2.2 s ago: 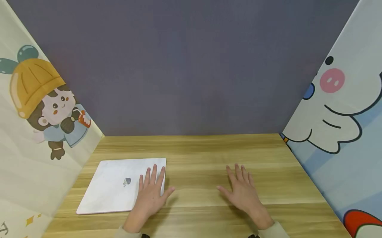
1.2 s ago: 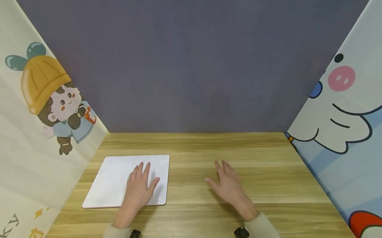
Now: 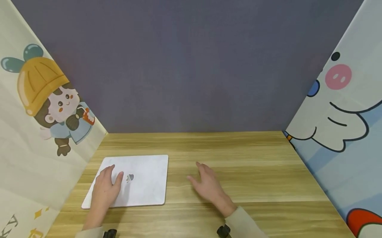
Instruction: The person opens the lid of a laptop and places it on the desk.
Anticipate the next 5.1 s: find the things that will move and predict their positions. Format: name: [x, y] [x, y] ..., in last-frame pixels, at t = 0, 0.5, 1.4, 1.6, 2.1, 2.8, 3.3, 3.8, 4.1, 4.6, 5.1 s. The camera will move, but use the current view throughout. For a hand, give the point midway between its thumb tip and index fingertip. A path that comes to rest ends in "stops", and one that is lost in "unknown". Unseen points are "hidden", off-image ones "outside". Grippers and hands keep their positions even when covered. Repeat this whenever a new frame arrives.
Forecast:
left hand: [117, 171] [110, 173] [101, 173] [101, 173] [100, 174] [100, 175] [100, 176] [100, 177] [100, 177] [102, 177] [106, 178]
right hand: [194, 170] [187, 170] [175, 171] [172, 170] [167, 172] [160, 176] [160, 178] [162, 180] [163, 181] [164, 181] [168, 180]

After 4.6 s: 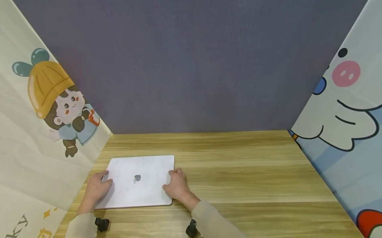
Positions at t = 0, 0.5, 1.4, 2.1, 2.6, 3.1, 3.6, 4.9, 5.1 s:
silver Apple laptop: [135, 180] [139, 180] [147, 180] [153, 180] [156, 180] [160, 180] [162, 179] [172, 179] [172, 179]
left hand: [107, 177] [111, 178] [120, 177] [124, 178] [127, 178] [131, 178] [134, 178] [143, 176] [144, 177]
right hand: [168, 181] [172, 181] [181, 177] [185, 176] [188, 176] [192, 175] [194, 175] [203, 174] [204, 174]

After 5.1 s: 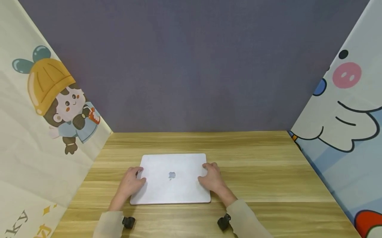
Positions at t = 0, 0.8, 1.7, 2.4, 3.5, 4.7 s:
silver Apple laptop: [172, 178] [177, 177] [182, 177] [188, 177] [197, 178] [203, 178]
left hand: [143, 176] [148, 176] [154, 176] [159, 175] [168, 176] [174, 177]
right hand: [203, 173] [208, 173] [214, 172] [219, 172] [228, 173] [233, 173]

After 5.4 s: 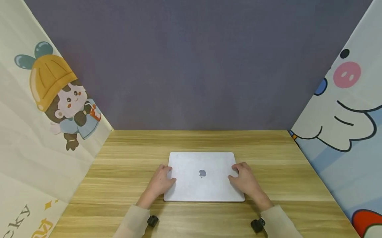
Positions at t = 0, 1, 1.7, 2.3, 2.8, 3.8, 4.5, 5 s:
left hand: [174, 176] [177, 180] [179, 183] stops
right hand: [234, 174] [230, 184] [227, 193] [227, 194] [227, 195] stops

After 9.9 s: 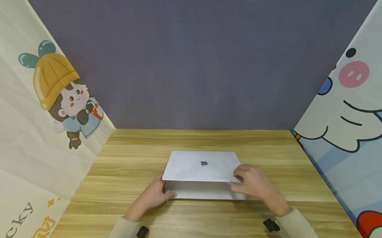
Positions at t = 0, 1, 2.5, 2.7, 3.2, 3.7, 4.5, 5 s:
right hand: [235, 183] [236, 172] [235, 159] [234, 158] [234, 153] [232, 147] [231, 139] [231, 135]

